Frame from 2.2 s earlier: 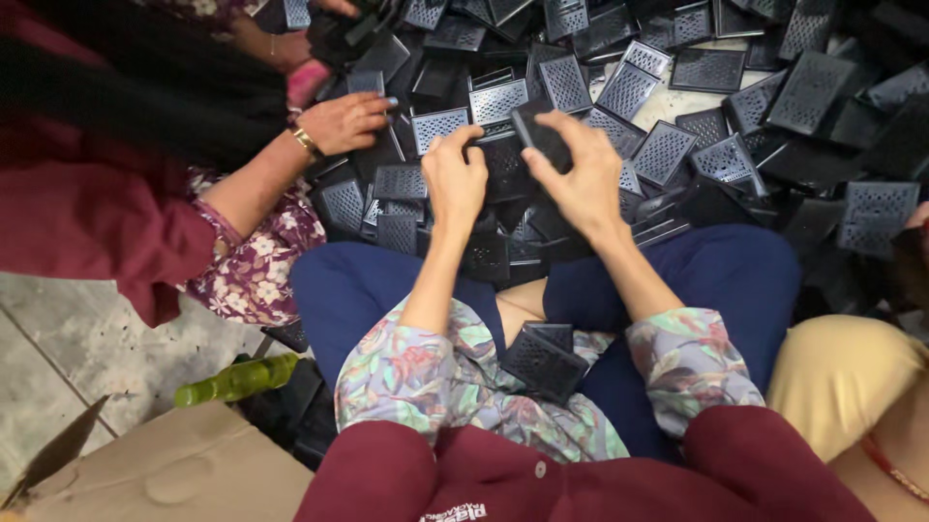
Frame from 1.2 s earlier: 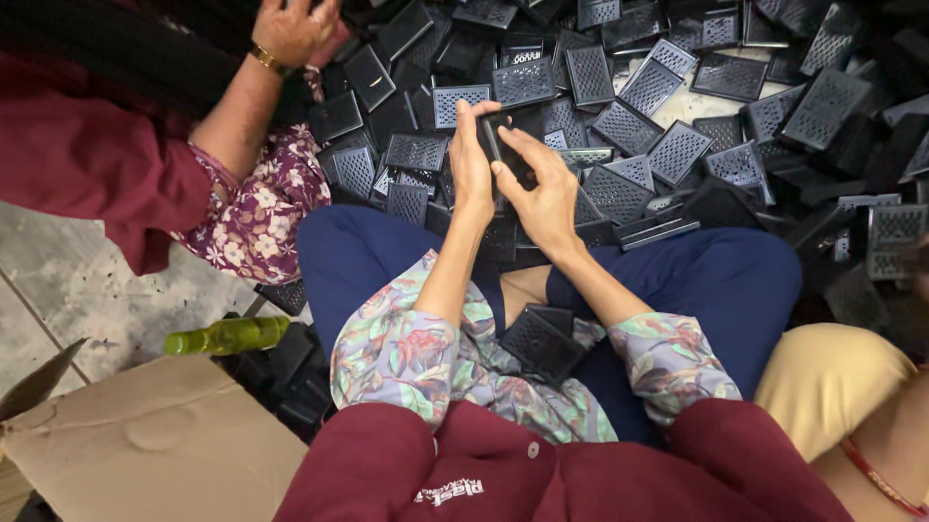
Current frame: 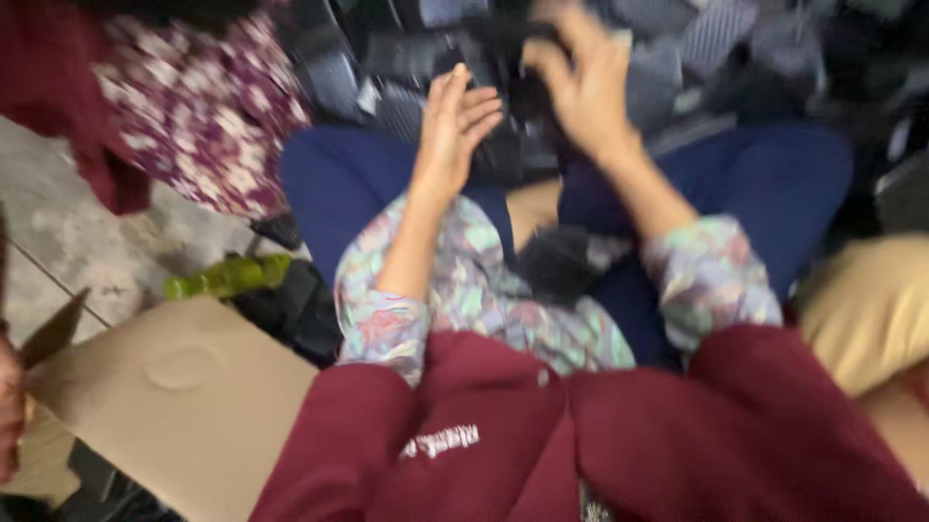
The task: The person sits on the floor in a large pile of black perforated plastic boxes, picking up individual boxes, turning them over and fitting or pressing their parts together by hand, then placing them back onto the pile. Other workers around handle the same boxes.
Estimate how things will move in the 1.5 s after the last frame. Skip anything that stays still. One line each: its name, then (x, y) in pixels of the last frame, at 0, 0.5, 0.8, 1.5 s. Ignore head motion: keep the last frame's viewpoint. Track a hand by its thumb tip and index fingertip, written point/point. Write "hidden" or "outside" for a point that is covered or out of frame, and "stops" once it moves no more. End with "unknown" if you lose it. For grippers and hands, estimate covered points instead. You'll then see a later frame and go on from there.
black perforated box lid: (534, 65) (528, 80) (534, 201) hidden
black perforated box base: (528, 70) (525, 84) (530, 204) hidden
stack of black plastic boxes: (555, 261) (581, 275) (500, 169) hidden
left hand: (458, 80)/(476, 83) (590, 269)/(589, 224) (506, 149)/(500, 129) (443, 133)/(464, 121)
right hand: (536, 52)/(550, 35) (562, 54)/(574, 60) (512, 171)/(510, 120) (243, 463)/(161, 424)

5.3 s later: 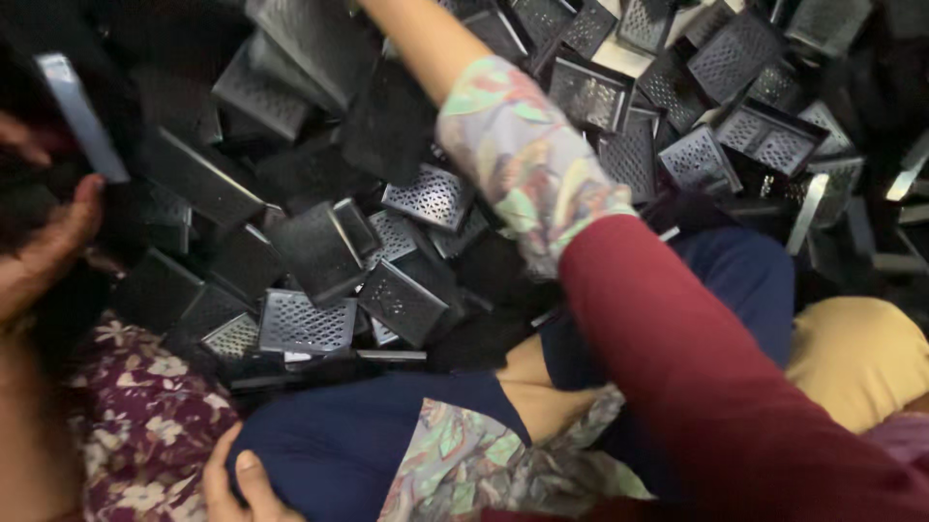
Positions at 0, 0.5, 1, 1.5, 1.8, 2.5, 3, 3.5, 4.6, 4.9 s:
black perforated box half: hidden hidden hidden hidden hidden hidden (487, 387) (500, 356) (522, 430) (522, 430)
left hand: (243, 455)/(242, 433) (221, 436)/(226, 420) (225, 427)/(218, 413) (225, 414)/(220, 398) (240, 396)/(230, 382) (250, 405)/(238, 402) (455, 286)/(440, 263) (461, 284)/(454, 277) (266, 195)/(197, 201) (338, 231)/(331, 243)

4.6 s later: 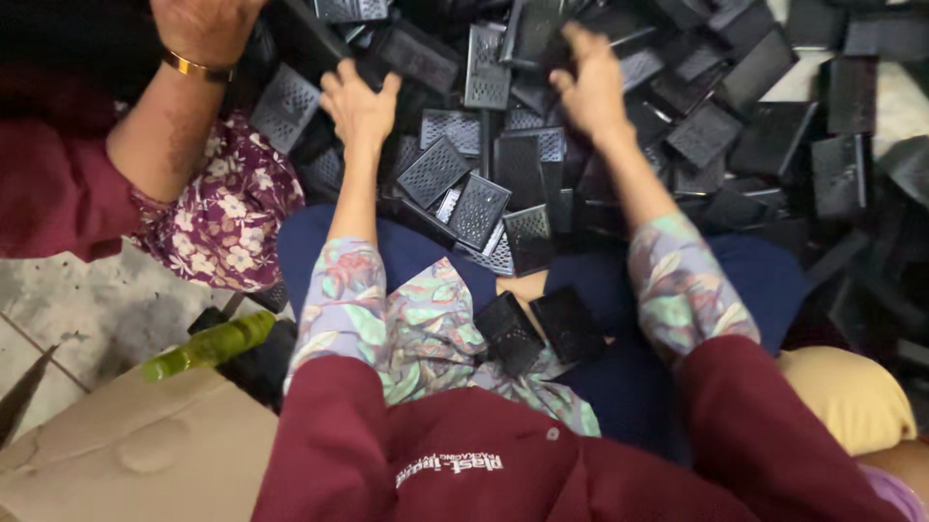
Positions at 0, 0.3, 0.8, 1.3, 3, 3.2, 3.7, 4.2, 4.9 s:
bunch of black plastic boxes: (523, 65) (523, 65) (502, 105) (534, 133) hidden hidden hidden hidden hidden
left hand: (400, 77)/(353, 60) (439, 123)/(429, 134) (437, 121)/(401, 115) (502, 136)/(459, 107) outside/(871, 216) (861, 186)/(827, 192) (512, 145)/(499, 119) (474, 215)/(468, 163) (488, 171)/(466, 144)
right hand: (547, 69)/(562, 17) (573, 49)/(599, 39) unknown

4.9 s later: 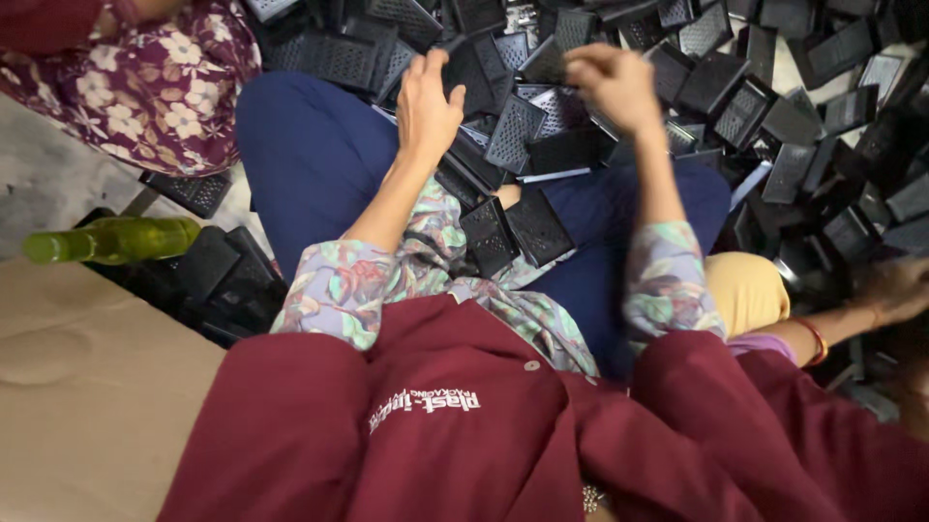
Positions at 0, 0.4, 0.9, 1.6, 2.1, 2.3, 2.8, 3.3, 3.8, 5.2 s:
bunch of black plastic boxes: hidden (489, 65) (489, 65) (522, 97) (500, 107) (499, 90) (510, 81) (636, 44) (832, 280) hidden
left hand: (465, 92)/(447, 60) (517, 151)/(496, 56) (504, 144)/(483, 47) (489, 157)/(483, 50) (474, 154)/(460, 46) (488, 156)/(468, 51) (498, 136)/(471, 32) (576, 99)/outside (803, 240)/(897, 197) (493, 110)/(487, 98)
right hand: (577, 67)/(570, 56) (533, 85)/(563, 27) (539, 106)/(556, 48) (502, 103)/(485, 49) (475, 110)/(480, 52) (485, 103)/(481, 51) (495, 69)/(480, 70) (629, 26)/(600, 26) (890, 318)/(895, 301) (595, 115)/(610, 116)

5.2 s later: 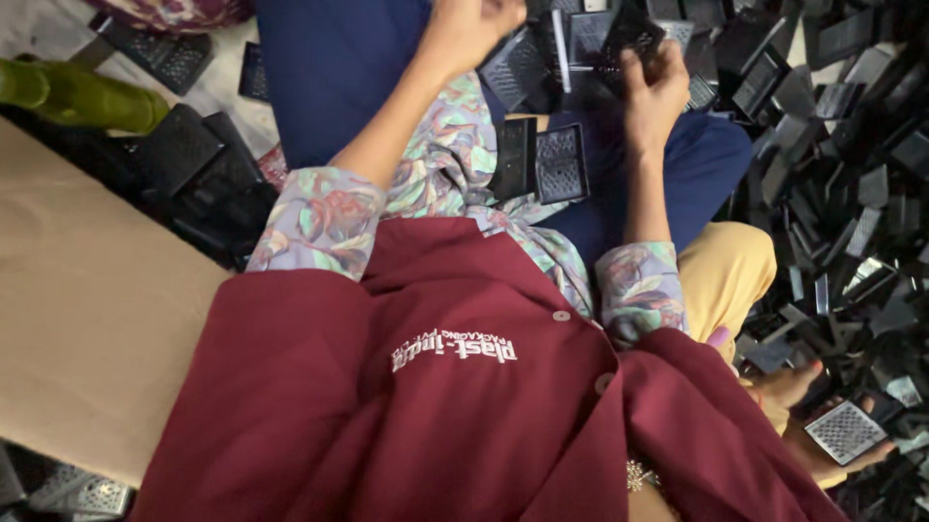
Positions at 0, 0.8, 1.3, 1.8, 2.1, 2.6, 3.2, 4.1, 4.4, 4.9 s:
black perforated box half: (511, 158) (525, 127) (525, 118) (528, 109) (505, 97) (501, 79) (517, 88) (590, 117) (396, 109) hidden
black perforated box half: (560, 164) (560, 164) (560, 164) (560, 164) (559, 165) (557, 167) (554, 169) (535, 191) stops
black perforated box lid: (633, 41) (567, 105) (582, 101) (529, 99) (503, 94) (496, 76) (504, 86) (575, 115) (389, 108) hidden
left hand: (530, 26)/(525, 11) (524, 40)/(553, 55) (508, 21)/(551, 47) (513, 24)/(548, 53) (483, 23)/(515, 55) outside/(487, 11) (492, 30)/(481, 44) (500, 75)/(523, 98) (526, 96)/(537, 98) (515, 129)/(524, 133)
right hand: (628, 53)/(642, 58) (572, 93)/(576, 67) (577, 98)/(565, 85) (536, 112)/(546, 68) (507, 116)/(518, 58) (515, 126)/(530, 83) (565, 136)/(568, 122) (608, 98)/(614, 90) (438, 116)/(432, 87) (504, 57)/(525, 10)

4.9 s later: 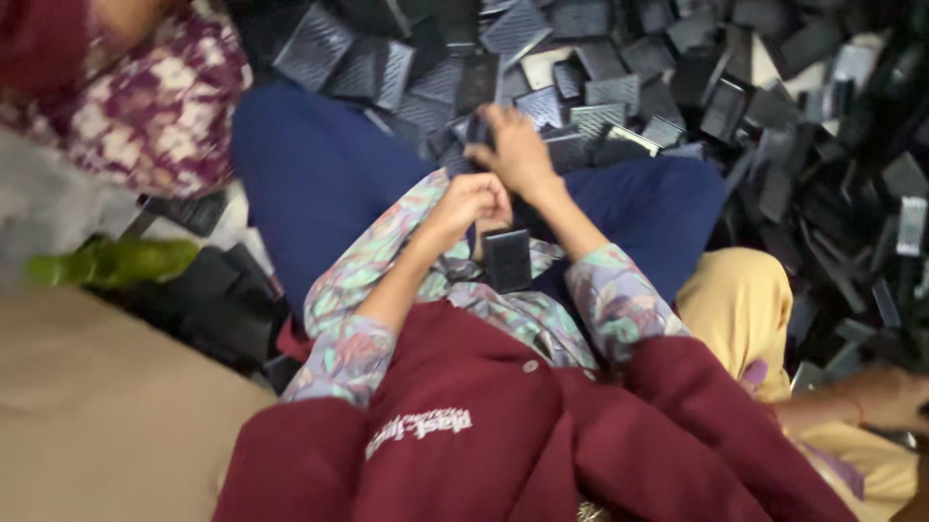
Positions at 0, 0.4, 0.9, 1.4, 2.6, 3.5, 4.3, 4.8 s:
black perforated box lid: hidden hidden (687, 55) (685, 62) (598, 46) (560, 70) (486, 269) (493, 273)
black perforated box base: hidden hidden hidden (650, 59) (590, 42) (553, 73) (484, 272) (491, 276)
black perforated box half: hidden hidden hidden hidden hidden hidden (568, 115) (483, 80)
left hand: (494, 201)/(503, 202) (492, 214)/(500, 214) (582, 110)/(584, 109) (665, 50)/(646, 52) (546, 6)/(567, 16) (501, 11)/(518, 30) (475, 218)/(465, 212) (432, 73)/(463, 82)
right hand: (466, 145)/(474, 105) (523, 107)/(552, 56) (642, 57)/(698, 26) (687, 13)/(666, 21) (582, 65)/(599, 29) (538, 95)/(567, 45) (563, 71)/(576, 60) (524, 71)/(507, 45)

